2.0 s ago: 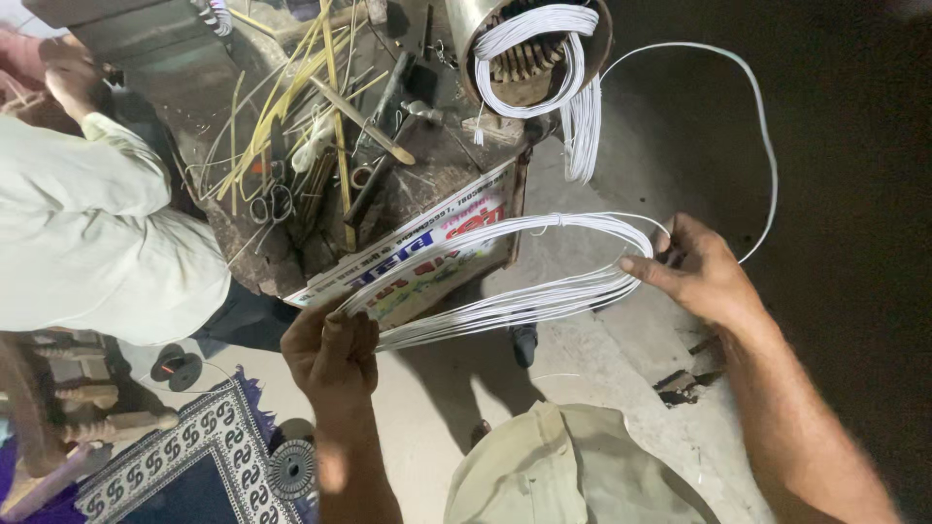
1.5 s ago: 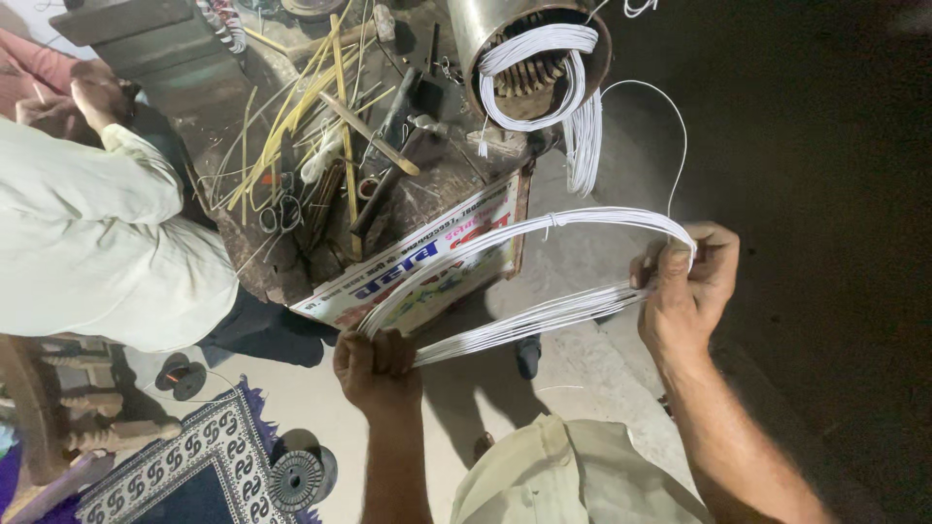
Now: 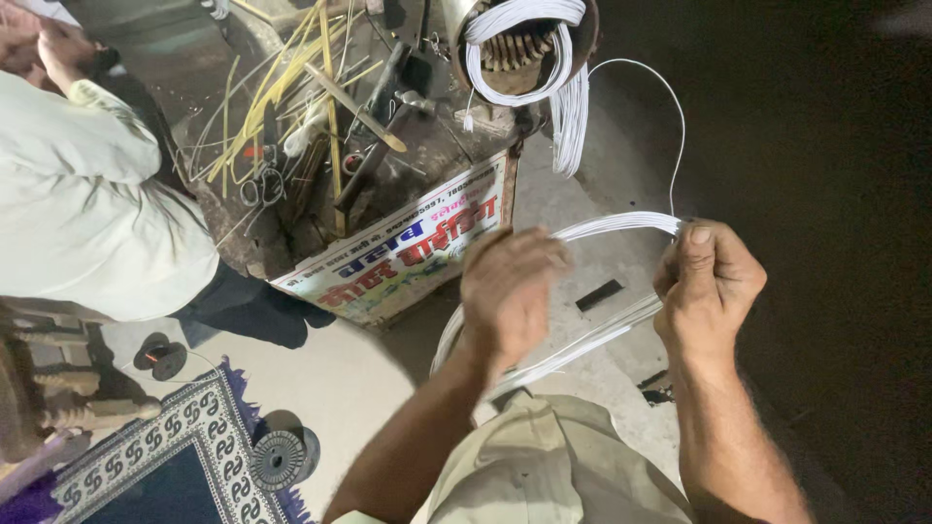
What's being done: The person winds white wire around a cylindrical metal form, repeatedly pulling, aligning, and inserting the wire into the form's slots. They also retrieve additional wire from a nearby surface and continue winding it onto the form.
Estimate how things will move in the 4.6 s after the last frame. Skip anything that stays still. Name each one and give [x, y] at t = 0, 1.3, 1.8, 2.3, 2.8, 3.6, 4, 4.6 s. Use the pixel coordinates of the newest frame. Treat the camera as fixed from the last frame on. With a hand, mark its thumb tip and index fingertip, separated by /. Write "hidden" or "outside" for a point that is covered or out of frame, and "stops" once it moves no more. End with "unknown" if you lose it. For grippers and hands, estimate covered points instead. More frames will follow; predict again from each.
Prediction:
long white wire coil: [568, 298] [562, 289] [568, 283] [574, 310] [574, 318] [571, 342] [559, 322] [568, 297]
left hand: [550, 266]/[558, 264] [557, 313]/[569, 303] [564, 356]/[566, 356] [511, 338]/[528, 316] [576, 273]/[582, 243] [602, 225]/[607, 216] [549, 166]/[544, 177] [502, 260]/[453, 157]
right hand: [700, 233]/[674, 248] [662, 225]/[644, 245] [637, 223]/[620, 229] [640, 247]/[631, 247] [617, 269]/[616, 261] [571, 294]/[566, 284] [570, 304]/[571, 302] [666, 264]/[655, 276]

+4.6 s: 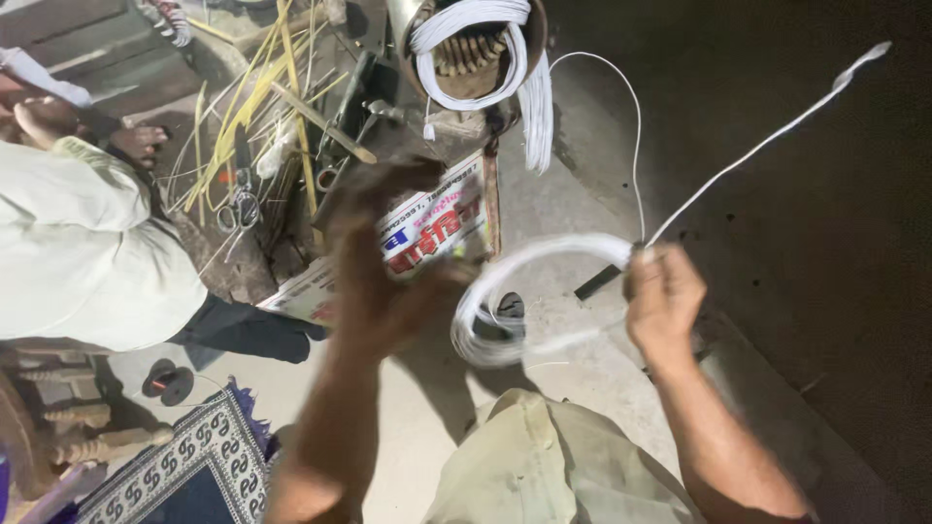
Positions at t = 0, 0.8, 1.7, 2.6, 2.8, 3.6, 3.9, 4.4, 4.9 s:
long white wire coil: [546, 298] [493, 237] [484, 279] [520, 336] [507, 338] [564, 263] [555, 283] [522, 254] [498, 232]
short white tie wire: hidden hidden hidden hidden hidden hidden hidden [389, 132] [474, 172]
left hand: [457, 276]/[394, 178] [315, 273]/[364, 286] [473, 215]/[464, 250] [495, 260]/[498, 269] [484, 261]/[488, 262] [327, 138]/[320, 133] [340, 111]/[334, 114] [370, 117]/[375, 112] [463, 164]/[481, 170]
right hand: [641, 256]/[632, 269] [665, 192]/[642, 203] [586, 242]/[582, 192] [526, 268]/[522, 252] [511, 264]/[507, 246] [609, 195]/[609, 189] [603, 231]/[606, 218] [555, 194]/[556, 186] [520, 186]/[518, 164]

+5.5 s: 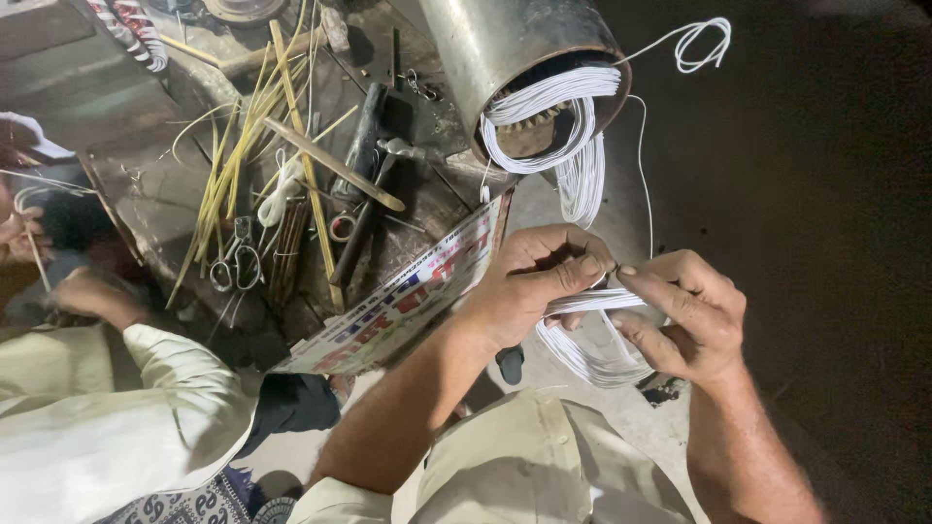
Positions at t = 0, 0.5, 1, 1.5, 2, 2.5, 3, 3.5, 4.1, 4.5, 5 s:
long white wire coil: [600, 335] [626, 344] [623, 338] [623, 314] [617, 306] [611, 317] [598, 322] [601, 323] [608, 323] [582, 334] [595, 328]
short white tie wire: [601, 279] [656, 303] [656, 299] [648, 290] [649, 277] [670, 272] [665, 261] [659, 258] [648, 266] [634, 304] [631, 281]
left hand: [594, 265]/[607, 268] [622, 330]/[630, 259] [607, 284]/[626, 270] [613, 259]/[616, 251] [625, 268]/[636, 232] [628, 284]/[623, 262] [642, 296]/[627, 283] [635, 301]/[626, 282] [625, 303]/[632, 280] [618, 295]/[624, 272] [614, 294]/[617, 272]
right hand: [612, 317]/[627, 274] [640, 315]/[671, 273] [639, 307]/[664, 273] [629, 289]/[650, 265] [633, 283]/[654, 256] [653, 281]/[668, 271] [648, 271]/[654, 274] [645, 270]/[651, 281] [640, 298]/[648, 257] [641, 295]/[636, 264] [631, 300]/[640, 285]

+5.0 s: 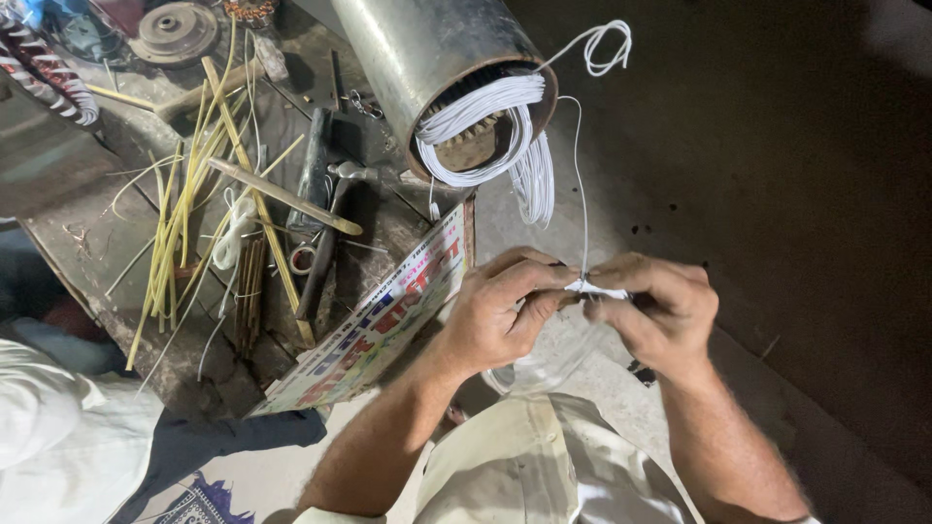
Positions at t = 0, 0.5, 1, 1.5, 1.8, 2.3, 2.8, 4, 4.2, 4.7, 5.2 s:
long white wire coil: [556, 335] [551, 332] [562, 311] [572, 321] [534, 265] [498, 254] [500, 241] [493, 251] [488, 280] [477, 275] [495, 297]
short white tie wire: [585, 282] [573, 276] [541, 235] [523, 228] hidden hidden hidden hidden hidden hidden hidden
left hand: [570, 298]/[569, 276] [567, 296]/[565, 277] [528, 268]/[525, 219] [532, 359]/[595, 227] [507, 277]/[522, 194] [520, 246]/[501, 163] [385, 156]/[427, 126] [313, 157]/[393, 151] [276, 182]/[354, 174] [250, 207]/[325, 201] [263, 233]/[348, 213]
right hand: [588, 301]/[596, 284] [579, 272]/[585, 261] [617, 247]/[603, 251] [586, 222]/[574, 236] [580, 354]/[588, 221] [570, 373]/[583, 257] [589, 372]/[590, 266] [589, 342]/[620, 275] [655, 326]/[654, 323] [561, 336]/[569, 313] [496, 319]/[486, 295]

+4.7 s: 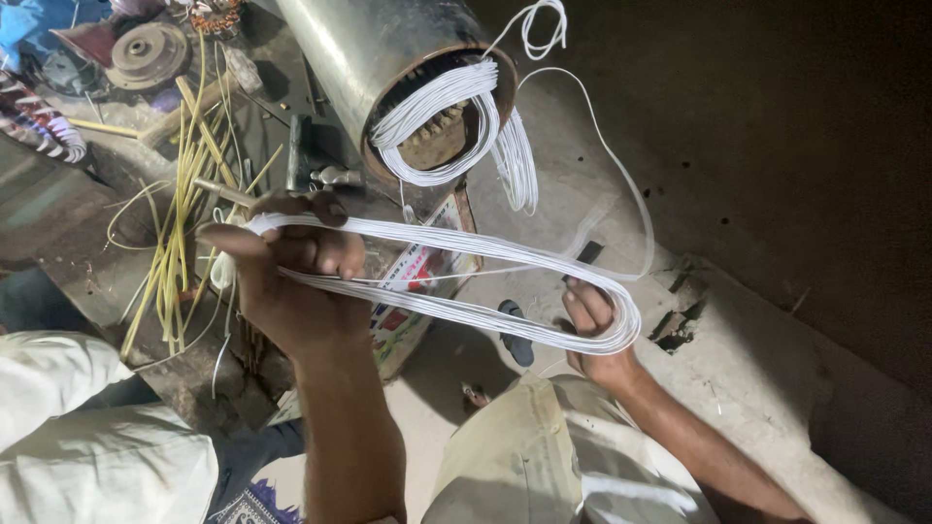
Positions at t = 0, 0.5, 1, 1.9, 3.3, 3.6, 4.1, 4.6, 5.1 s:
long white wire coil: [451, 279] [471, 301] [475, 309] [527, 300] [544, 316] [565, 300] [638, 276] [663, 288] [620, 290]
metal cylinder stator with windings: [405, 70] [405, 70] [405, 70] [405, 70] [405, 70] [405, 70] [384, 43] [384, 30] [391, 27]
short white tie wire: hidden hidden hidden hidden [456, 207] [466, 178] [602, 114] [640, 155] [569, 173]
left hand: [207, 240]/[281, 226] [224, 265]/[305, 235] [173, 276]/[261, 258] [374, 198]/[410, 189] [430, 199]/[471, 199] [467, 200]/[469, 194] [418, 144]/[327, 92] [386, 148]/[353, 87] [380, 139]/[357, 44]
right hand: [561, 323]/[565, 299] [486, 317]/[472, 294] [503, 336]/[487, 322] [675, 376]/[667, 369] [536, 281]/[530, 248] [571, 263]/[566, 237] [656, 251]/[655, 224] [685, 281]/[685, 255] [637, 283]/[636, 261]

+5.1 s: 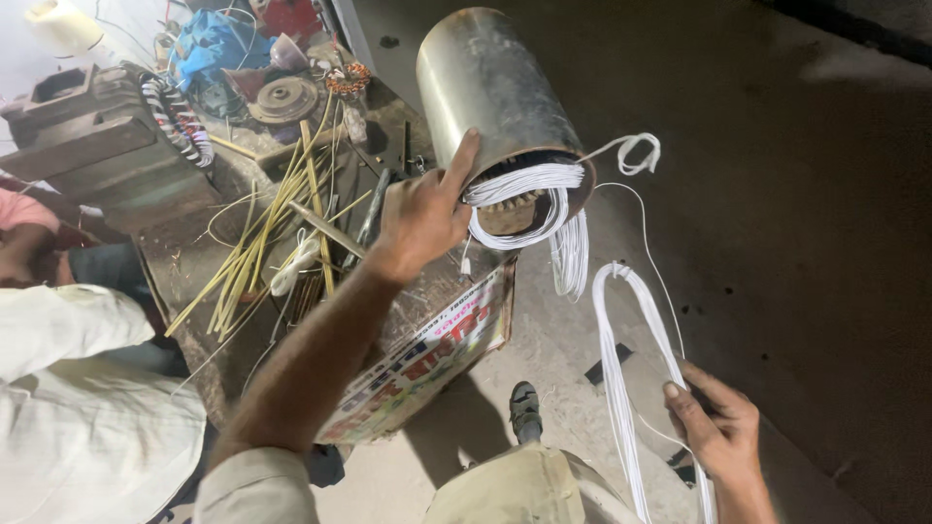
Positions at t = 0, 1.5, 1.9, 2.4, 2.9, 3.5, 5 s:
long white wire coil: [651, 393] [622, 376] [596, 395] [581, 379] [591, 366] [604, 379] [611, 292]
short white tie wire: [619, 271] [572, 222] [527, 260] [549, 287] [551, 299] [544, 306] hidden
left hand: [462, 205]/[469, 130] [505, 299]/[509, 286] [505, 294]/[532, 290] [544, 330]/[556, 329] [552, 343]/[558, 332] [545, 351]/[546, 332] [549, 258]/[558, 264]
right hand: [669, 390]/[671, 369] [637, 344]/[626, 319] [600, 360]/[587, 340] [571, 383]/[571, 376] [554, 383]/[561, 384] [551, 381]/[552, 384] [545, 284]/[561, 270]

